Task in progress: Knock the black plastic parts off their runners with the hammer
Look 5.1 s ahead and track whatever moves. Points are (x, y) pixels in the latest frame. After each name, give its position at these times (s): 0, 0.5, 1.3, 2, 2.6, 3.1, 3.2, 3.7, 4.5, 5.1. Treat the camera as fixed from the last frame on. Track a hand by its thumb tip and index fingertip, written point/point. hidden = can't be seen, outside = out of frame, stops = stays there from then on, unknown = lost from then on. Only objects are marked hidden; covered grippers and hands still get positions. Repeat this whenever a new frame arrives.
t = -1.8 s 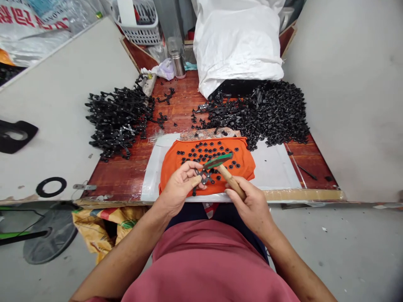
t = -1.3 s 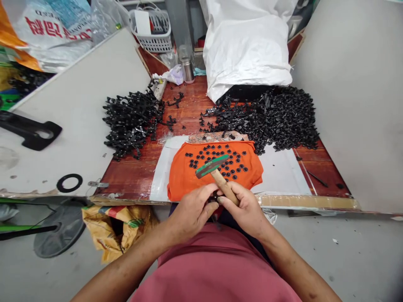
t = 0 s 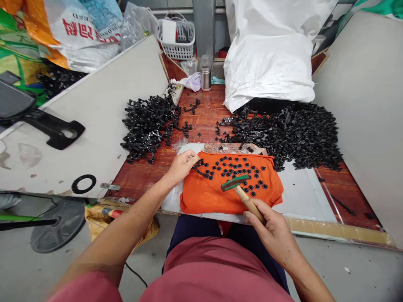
green-headed hammer with wooden handle: (243, 196) (243, 192) (219, 157) (232, 168) (241, 181) (239, 184) (238, 184) (227, 175) (221, 177) (240, 184)
black plastic runner: (199, 169) (200, 171) (200, 170) (198, 172) (202, 182) (203, 182) (203, 183) (204, 183) (200, 182) (193, 169)
left hand: (200, 158)/(197, 162) (199, 162)/(198, 165) (197, 160)/(198, 164) (198, 161)/(198, 165) (202, 171)/(201, 176) (202, 171)/(201, 176) (203, 171)/(201, 176) (202, 172)/(201, 177) (200, 190)/(208, 184) (193, 175)/(197, 178)
right hand: (247, 212)/(243, 208) (249, 206)/(243, 194) (226, 172)/(219, 155) (242, 181)/(236, 163) (251, 196)/(246, 177) (249, 198)/(243, 179) (249, 198)/(242, 180) (239, 190)/(232, 171) (231, 189)/(223, 172) (251, 200)/(243, 179)

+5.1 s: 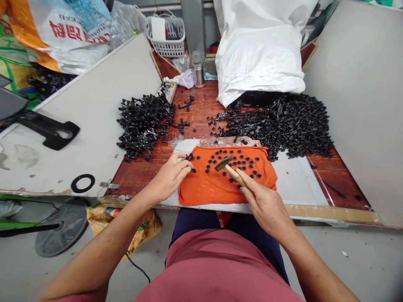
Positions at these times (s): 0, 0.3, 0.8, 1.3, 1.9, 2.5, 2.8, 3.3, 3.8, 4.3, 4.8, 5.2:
green-headed hammer with wooden handle: (234, 174) (236, 176) (235, 177) (226, 164) (210, 151) (239, 151) (261, 160) (290, 172) (286, 171) (285, 172) stops
black plastic runner: (188, 163) (181, 157) (189, 153) (188, 154) (188, 153) (182, 156) (177, 149) hidden hidden hidden hidden hidden
black plastic runner: hidden hidden hidden hidden hidden hidden hidden hidden hidden (218, 124) (227, 120) (210, 126)
left hand: (188, 169)/(194, 172) (188, 159)/(187, 163) (192, 154)/(193, 158) (193, 155)/(194, 157) (192, 156)/(194, 156) (180, 145)/(188, 148) (172, 136)/(178, 140) (198, 137)/(200, 139) (240, 134)/(242, 133) (215, 127)/(217, 126) (230, 125)/(228, 123) (207, 128)/(205, 117)
right hand: (246, 188)/(237, 169) (247, 191)/(239, 172) (246, 190)/(238, 173) (238, 177)/(230, 161) (222, 163)/(213, 146) (248, 165)/(243, 147) unknown

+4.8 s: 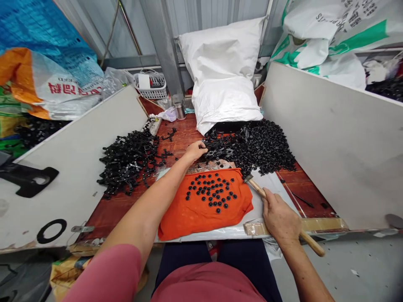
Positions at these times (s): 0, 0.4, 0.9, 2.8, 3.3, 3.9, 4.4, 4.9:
green-headed hammer with wooden handle: (259, 190) (259, 191) (260, 191) hidden hidden (275, 202) (227, 219) (223, 221)
black plastic runner: (204, 147) (187, 154) (171, 205) (178, 197) (178, 197) (179, 197) (179, 203) (182, 205)
left hand: (207, 151)/(206, 149) (184, 157)/(182, 147) (176, 204)/(172, 210) (150, 222)/(154, 223) outside (182, 192)/(179, 194) (178, 196)/(178, 207) (182, 198)/(175, 209)

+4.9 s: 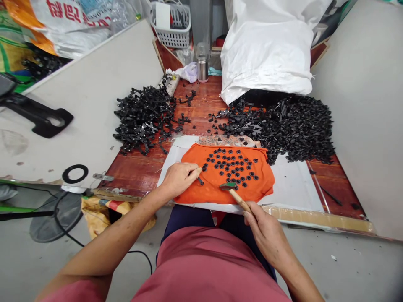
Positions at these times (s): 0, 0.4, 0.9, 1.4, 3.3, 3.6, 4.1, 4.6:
green-headed hammer with wooden handle: (239, 199) (238, 200) (238, 199) (226, 169) hidden (278, 182) (277, 183) (275, 184)
black plastic runner: (199, 175) (198, 174) (199, 175) (199, 175) (198, 155) (200, 157) (196, 160) (197, 161)
left hand: (200, 169)/(191, 178) (199, 167)/(192, 178) (199, 170)/(193, 179) (200, 170)/(196, 179) (202, 157)/(200, 158) (205, 158)/(204, 160) (202, 161)/(199, 164) (199, 163)/(198, 168)
right hand: (246, 212)/(240, 212) (245, 212)/(240, 213) (245, 211)/(239, 210) (236, 186)/(228, 165) unknown

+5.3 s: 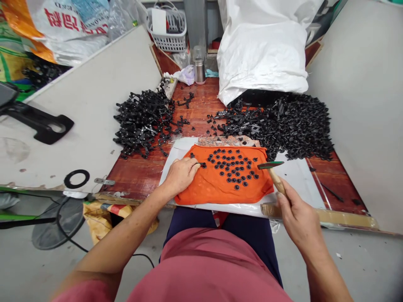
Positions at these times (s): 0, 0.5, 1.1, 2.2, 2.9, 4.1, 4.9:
green-headed hammer with wooden handle: (276, 180) (221, 161) (216, 168) (258, 181) (252, 184) (259, 184) (258, 183)
black plastic runner: (196, 163) (196, 163) (189, 170) (198, 157) (189, 163) (204, 159) (195, 166)
left hand: (198, 164)/(197, 169) (198, 165)/(198, 168) (185, 161)/(193, 157) (207, 154)/(201, 149) (192, 170)/(198, 160) (206, 159)/(205, 157) (198, 152)/(197, 160)
right hand: (277, 193)/(277, 177) (229, 178)/(223, 159) (230, 183)/(219, 163) (266, 196)/(260, 176) (261, 198)/(255, 181) (266, 197)/(261, 183) (265, 197)/(260, 182)

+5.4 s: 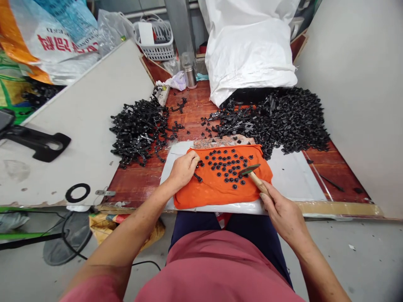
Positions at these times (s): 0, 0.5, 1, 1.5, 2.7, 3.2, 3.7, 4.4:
green-headed hammer with wooden handle: (257, 180) (257, 181) (246, 171) (215, 163) hidden (273, 174) stops
black plastic runner: hidden hidden hidden hidden hidden hidden (219, 110) (197, 152)
left hand: (197, 158)/(197, 164) (198, 159)/(199, 164) (197, 158)/(197, 159) (196, 158)/(197, 156) (117, 75)/(105, 70) (236, 132)/(237, 126) (220, 110)/(220, 113) (200, 146)/(196, 143)
right hand: (263, 194)/(259, 180) (263, 194)/(258, 179) (255, 185)/(249, 168) (227, 174)/(219, 157) unknown

